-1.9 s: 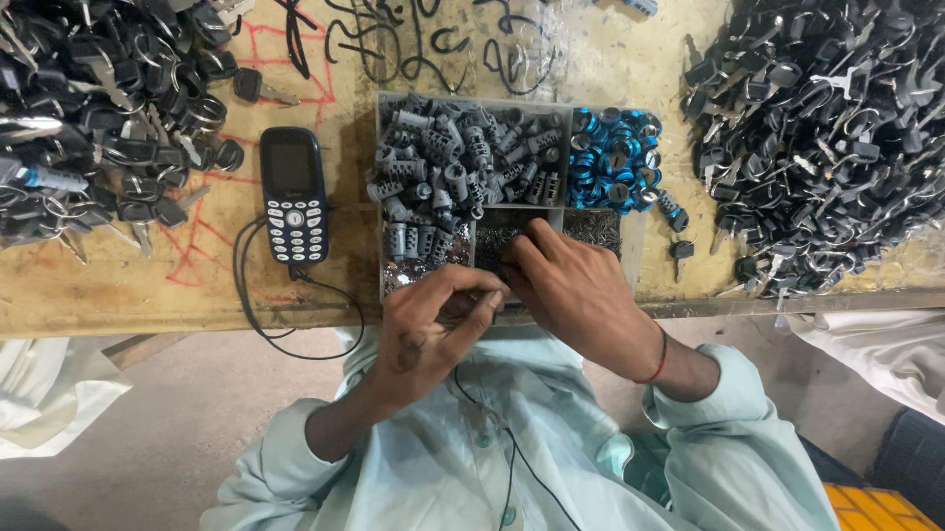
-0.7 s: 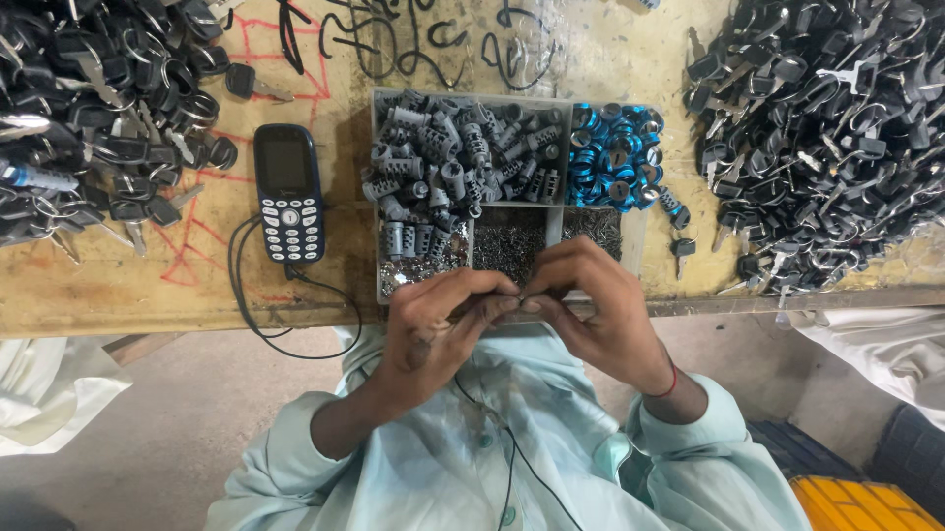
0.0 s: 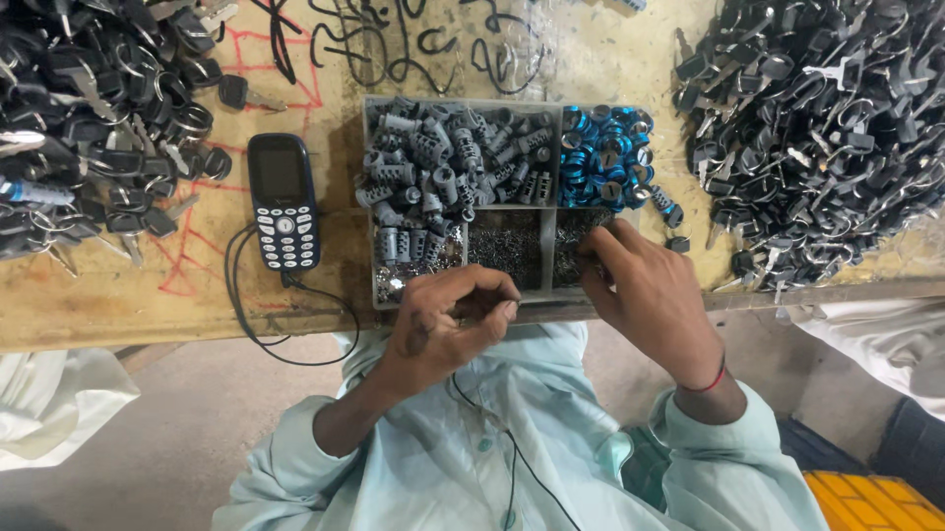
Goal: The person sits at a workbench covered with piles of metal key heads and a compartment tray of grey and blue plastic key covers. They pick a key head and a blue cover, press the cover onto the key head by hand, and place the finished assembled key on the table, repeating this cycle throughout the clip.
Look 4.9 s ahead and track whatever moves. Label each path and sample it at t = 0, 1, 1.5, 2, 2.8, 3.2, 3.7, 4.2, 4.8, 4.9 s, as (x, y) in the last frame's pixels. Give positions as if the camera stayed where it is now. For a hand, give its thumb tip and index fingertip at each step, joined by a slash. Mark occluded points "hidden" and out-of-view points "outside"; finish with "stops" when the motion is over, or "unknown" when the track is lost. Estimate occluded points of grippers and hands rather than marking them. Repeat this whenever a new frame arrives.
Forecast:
grey lock cylinder: hidden hidden hidden (538, 285) (525, 298) (528, 291) (534, 325) (543, 305) (544, 340) (540, 324)
blue metal cap: hidden hidden hidden hidden hidden hidden hidden (558, 305) (556, 341) (554, 326)
left hand: (509, 308)/(510, 297) (513, 319)/(517, 309) (511, 318)/(514, 310) (510, 317)/(520, 311) (521, 309)/(512, 307) (528, 317)/(520, 297) (537, 335)/(536, 316) (532, 327)/(532, 319) (547, 344)/(559, 317) (547, 334)/(556, 307)
right hand: (589, 269)/(593, 258) (544, 319)/(536, 313) (546, 168)/(525, 141) (554, 291)/(544, 254) (572, 320)/(533, 288) (554, 320)/(543, 290) (619, 211)/(624, 196) (571, 307)/(568, 299) (580, 328)/(583, 292) (664, 282)/(669, 257)

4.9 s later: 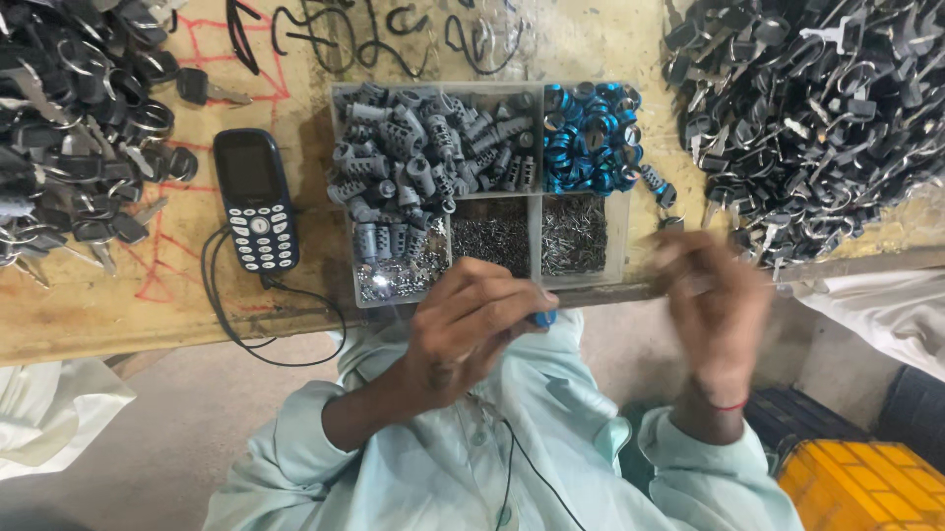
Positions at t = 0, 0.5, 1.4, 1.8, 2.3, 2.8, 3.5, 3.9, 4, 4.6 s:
blue-capped lock cylinder with black keys: (664, 196) (689, 280) (547, 339) hidden hidden hidden hidden hidden hidden hidden
left hand: (537, 325)/(544, 298) (538, 312)/(550, 284) (528, 355)/(522, 340) (435, 298)/(431, 278) (413, 308)/(421, 268) (427, 298)/(422, 282) (494, 304)/(502, 291) (496, 310)/(501, 294) (499, 313)/(499, 298) (494, 291)/(493, 279)
right hand: (658, 264)/(662, 238) (652, 283)/(706, 263) (555, 397)/(548, 328) (518, 280)/(523, 259) (503, 267)/(514, 252) (506, 281)/(508, 265) (525, 299)/(518, 292) (525, 308)/(532, 290) (523, 308)/(537, 274) (574, 254)/(584, 239)

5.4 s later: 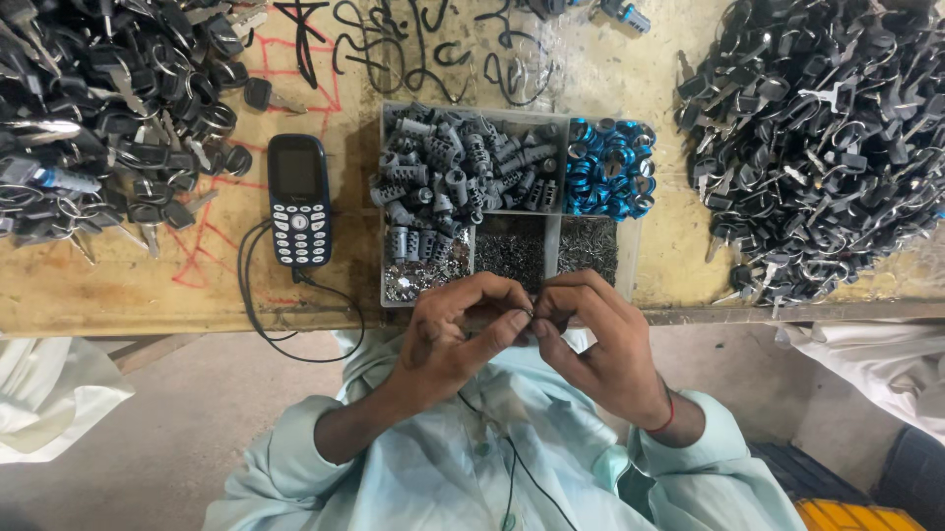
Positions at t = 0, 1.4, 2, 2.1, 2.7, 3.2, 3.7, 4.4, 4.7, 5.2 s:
grey lock cylinder: hidden hidden hidden hidden (548, 301) (531, 308) (544, 304) (544, 296) (542, 307) (541, 341)
blue metal cap: hidden hidden hidden hidden hidden hidden hidden (575, 292) (558, 311) (551, 344)
left hand: (518, 320)/(520, 309) (507, 326)/(510, 315) (501, 319)/(502, 313) (503, 319)/(505, 313) (512, 319)/(517, 313) (524, 317)/(514, 316) (537, 317)/(538, 290) (517, 320)/(538, 303) (526, 330)/(531, 319) (541, 348)/(562, 311)
right hand: (541, 325)/(547, 306) (533, 323)/(519, 315) (553, 164)/(545, 144) (554, 165)/(549, 147) (556, 306)/(536, 280) (555, 309)/(537, 289) (548, 320)/(551, 282) (589, 299)/(577, 270) (572, 311)/(556, 294) (548, 340)/(552, 289)

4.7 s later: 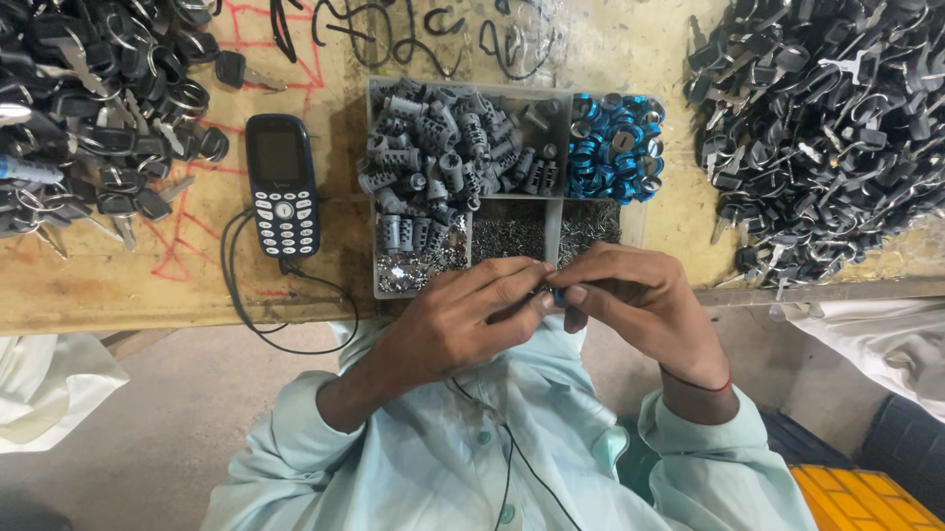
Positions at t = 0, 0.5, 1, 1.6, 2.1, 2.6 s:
grey lock cylinder: (542, 294) (541, 328) (525, 286) (533, 298) (606, 245) (687, 187)
blue metal cap: (558, 296) (551, 332) (540, 287) (546, 300) (613, 258) (687, 210)
black-headed keys on a ring: hidden hidden (739, 163) (617, 292) (594, 300) (699, 236)
left hand: (526, 319)/(531, 309) (541, 338)/(564, 302) (534, 297)/(546, 268) (530, 302)/(552, 274) (541, 319)/(550, 269) (445, 285)/(444, 264)
right hand: (573, 299)/(557, 281) (549, 329)/(552, 276) (720, 158)/(746, 142) (652, 277)/(640, 262) (632, 291)/(634, 236) (533, 273)/(532, 255)

